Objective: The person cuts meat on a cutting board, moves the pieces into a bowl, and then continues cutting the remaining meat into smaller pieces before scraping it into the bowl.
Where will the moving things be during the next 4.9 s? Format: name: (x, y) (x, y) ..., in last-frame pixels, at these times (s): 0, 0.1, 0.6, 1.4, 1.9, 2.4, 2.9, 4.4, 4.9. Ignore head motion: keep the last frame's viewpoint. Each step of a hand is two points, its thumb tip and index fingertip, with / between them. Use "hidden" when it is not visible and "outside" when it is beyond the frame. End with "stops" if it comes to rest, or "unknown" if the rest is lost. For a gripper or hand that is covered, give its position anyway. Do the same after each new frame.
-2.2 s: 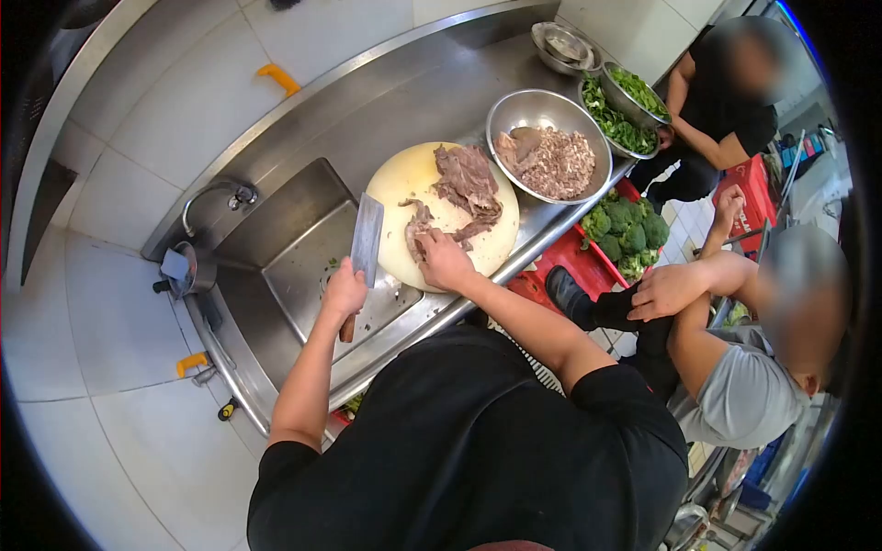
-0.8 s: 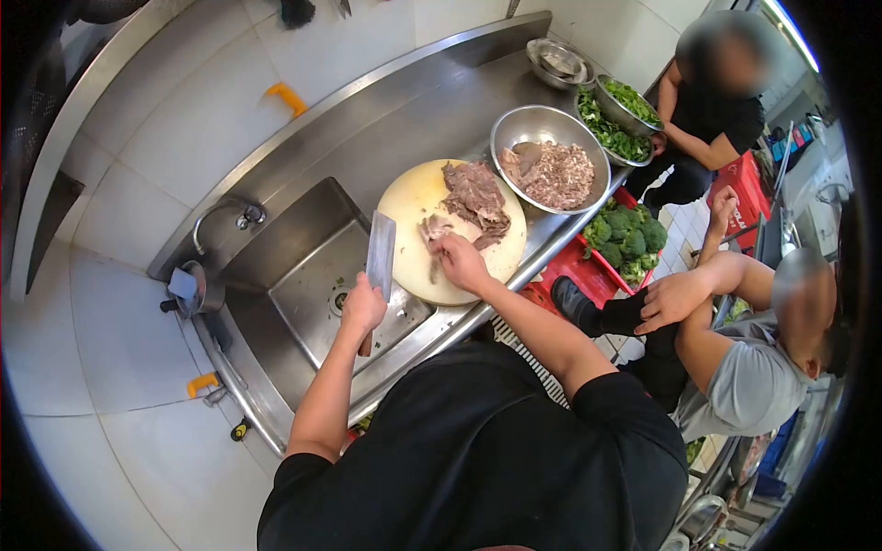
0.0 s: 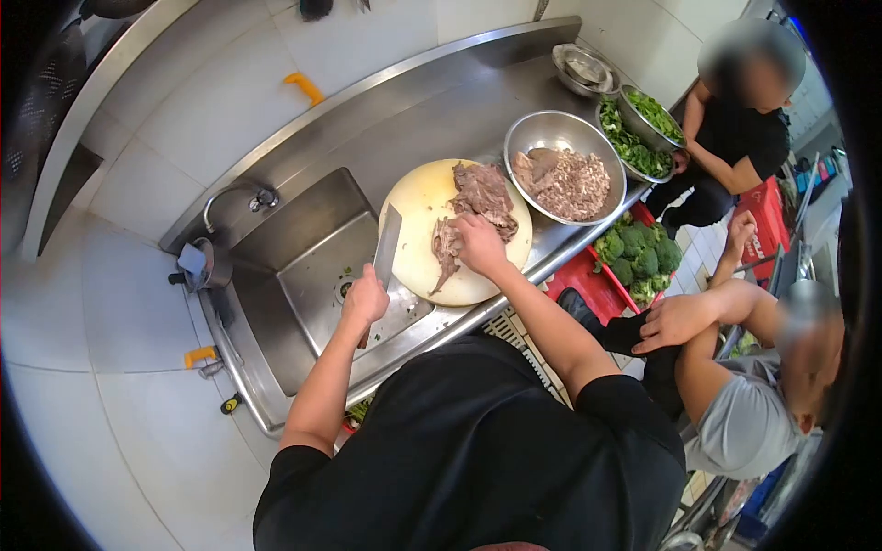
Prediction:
steel cleaver: (387, 245) (390, 244) (421, 251) (432, 247) (429, 246) (434, 246) (435, 236) (438, 253) (439, 254)
small portion of cooked meat: (446, 247) (445, 250) (446, 265) stops
left hand: (380, 282)/(369, 274) (382, 282)/(373, 275) (414, 294)/(403, 289) (422, 291)/(413, 281) (419, 286)/(409, 281) (427, 285)/(416, 278) (423, 272)/(414, 266) (425, 291)/(415, 281) (428, 289)/(416, 282)
right hand: (465, 239)/(457, 229) (450, 235)/(444, 228) (442, 248)/(442, 243) (440, 248)/(440, 244) (443, 246)/(444, 244) (446, 248)/(446, 247) (456, 243)/(452, 239) (455, 250)/(452, 249) (457, 250)/(456, 249)

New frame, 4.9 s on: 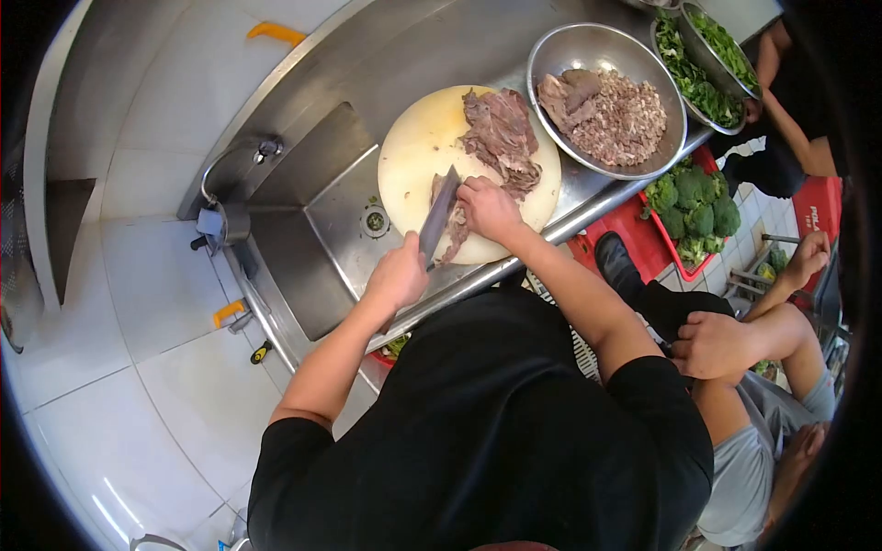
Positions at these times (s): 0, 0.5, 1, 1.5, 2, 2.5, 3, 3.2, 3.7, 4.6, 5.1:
steel cleaver: (440, 212) (447, 213) (425, 193) (425, 191) (424, 178) (444, 213) (450, 197) (440, 223) (442, 204) (449, 206) (443, 215)
left hand: (425, 255)/(413, 245) (431, 263)/(423, 255) (413, 245)/(404, 235) (413, 251)/(404, 233) (411, 224)/(401, 215) (431, 260)/(421, 251) (435, 242)/(424, 233) (422, 270)/(412, 260) (424, 255)/(415, 249) (431, 250)/(421, 243) (425, 260)/(415, 255)
right hand: (464, 203)/(464, 201) (466, 204)/(465, 201) (451, 204)/(439, 194) (452, 205)/(441, 196) (463, 187)/(457, 183) (463, 218)/(464, 203) (460, 237)/(459, 224) (460, 235)/(459, 222) (466, 233)/(461, 217) (474, 215)/(480, 193) (472, 196)/(475, 184)

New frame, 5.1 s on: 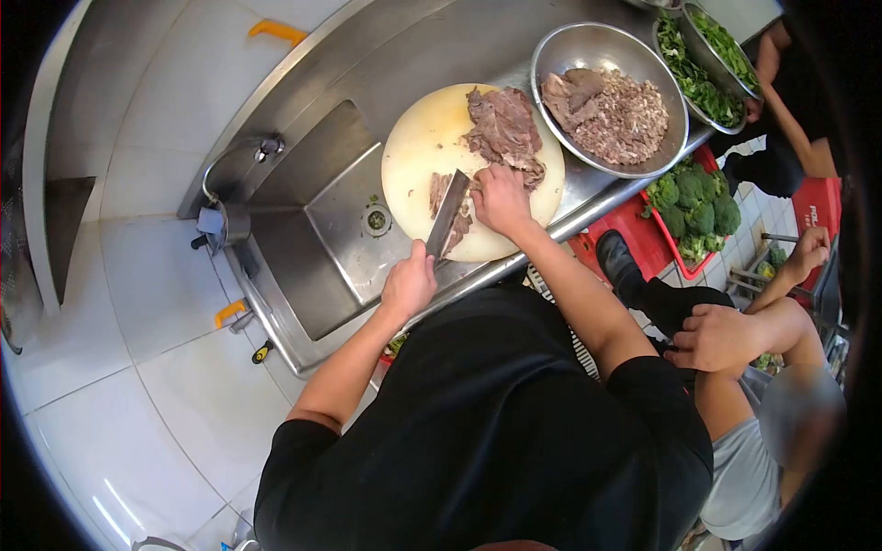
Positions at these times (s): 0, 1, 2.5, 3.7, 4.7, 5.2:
steel cleaver: (448, 214) (449, 207) (449, 209) (445, 217) (421, 197) (407, 212)
left hand: (430, 259)/(419, 254) (432, 248)/(421, 242) (427, 259)/(418, 249) (423, 265)/(416, 260) (407, 244)/(400, 243) (398, 256)/(391, 254)
right hand: (477, 194)/(480, 182) (462, 232)/(466, 205) (472, 217)/(470, 214) (481, 224)/(473, 215) (489, 182)/(484, 170) (483, 200)/(481, 193)

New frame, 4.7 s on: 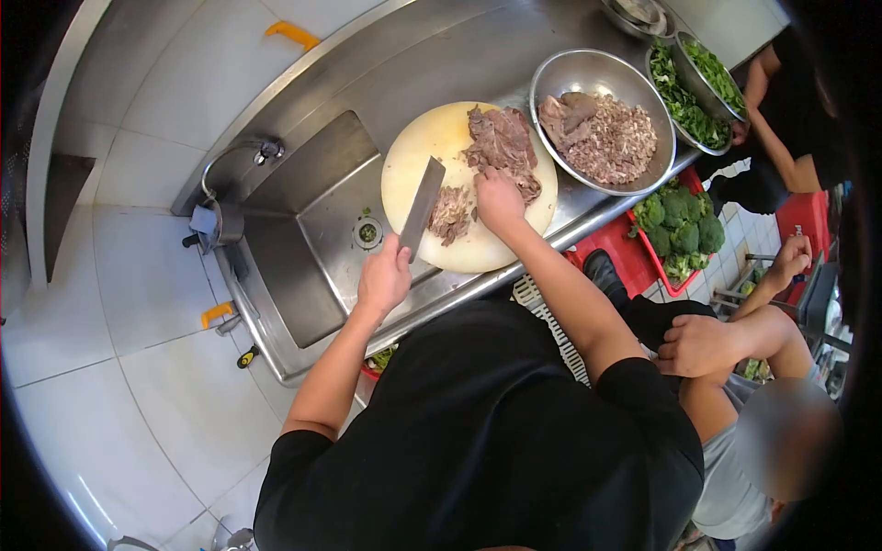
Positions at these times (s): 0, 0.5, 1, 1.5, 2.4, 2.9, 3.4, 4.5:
steel cleaver: (422, 205) (407, 219) (398, 196) (386, 198) (402, 216) (400, 214) (397, 212) (446, 243)
left hand: (406, 250)/(398, 249) (396, 262)/(388, 261) (386, 244)/(380, 241) (376, 241)/(368, 235) (388, 258)/(381, 253) (387, 256)/(379, 250) (385, 250)/(377, 240) (411, 275)/(406, 268)
right hand: (486, 196)/(481, 184) (479, 212)/(478, 206) (457, 248)/(430, 200) (433, 235)/(440, 206) (432, 249)/(447, 194) (461, 205)/(455, 192) (468, 200)/(461, 185) (479, 259)/(474, 251)

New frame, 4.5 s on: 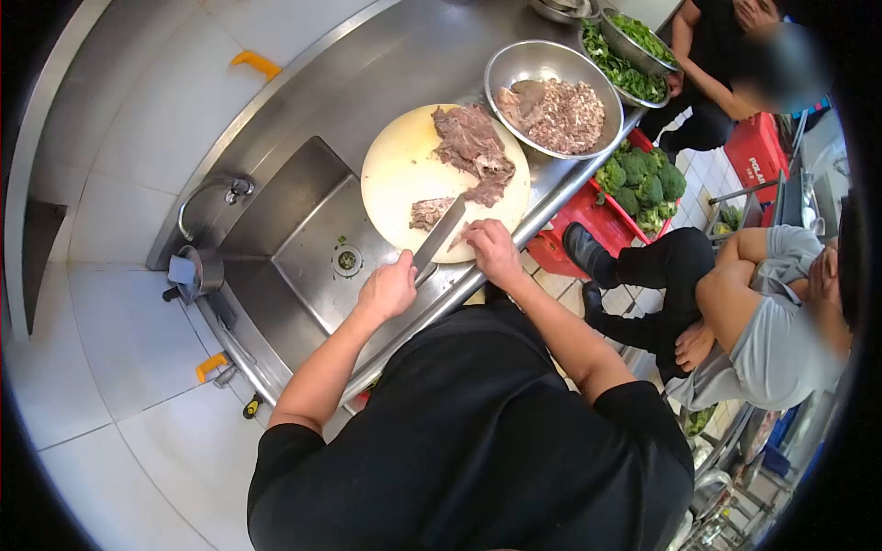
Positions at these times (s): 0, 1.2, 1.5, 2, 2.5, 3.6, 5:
steel cleaver: (440, 233) (399, 210) (378, 211) (437, 245) (447, 228) (379, 210) (385, 206)
left hand: (413, 271)/(406, 266) (384, 252)/(374, 250) (369, 244)/(359, 240) (412, 276)/(405, 272) (419, 265)/(410, 261) (373, 246)/(364, 244) (378, 250)/(369, 247)
right hand: (474, 242)/(468, 235) (459, 231)/(463, 222) (445, 232)/(443, 223) (472, 196)/(472, 192) (467, 248)/(461, 244) (432, 244)/(421, 191) (430, 225)/(432, 219)

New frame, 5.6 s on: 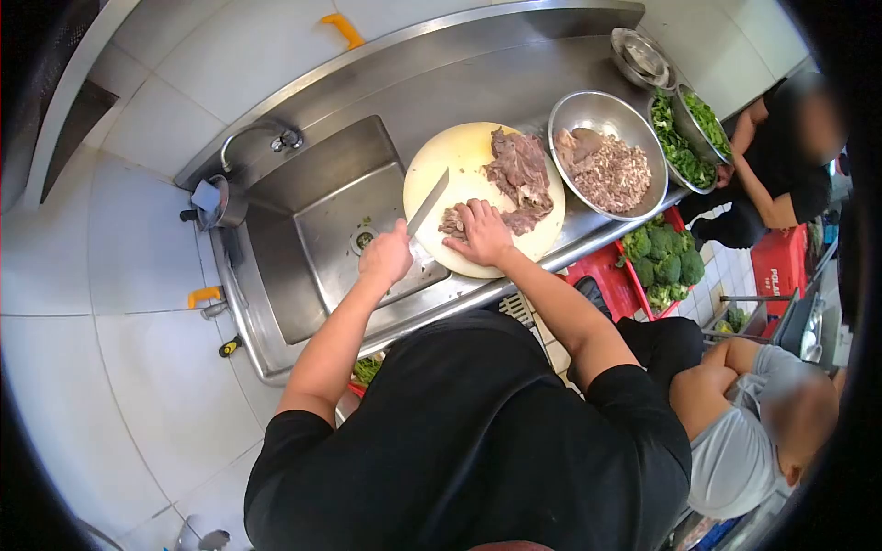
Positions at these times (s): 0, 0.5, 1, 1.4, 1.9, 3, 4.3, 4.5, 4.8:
steel cleaver: (429, 202) (434, 217) (440, 222) (449, 205) (451, 218) (460, 214) (458, 229) (463, 217) (463, 221)
small portion of cooked meat: (456, 222) (458, 222) (456, 223) (461, 220) (462, 225) (465, 225) (480, 228) stops
left hand: (404, 240)/(400, 234) (419, 257)/(411, 253) (422, 263)/(411, 259) (431, 242)/(421, 237) (435, 254)/(425, 245) (443, 251)/(432, 240) (441, 267)/(429, 260) (445, 256)/(433, 250) (445, 259)/(434, 253)
right hand: (446, 242)/(461, 205) (454, 241)/(467, 211) (455, 226)/(458, 214) (461, 224)/(463, 214) (464, 229)/(465, 220) (469, 227)/(470, 221) (500, 222)/(496, 213) (510, 222)/(502, 212) (491, 220)/(488, 214)

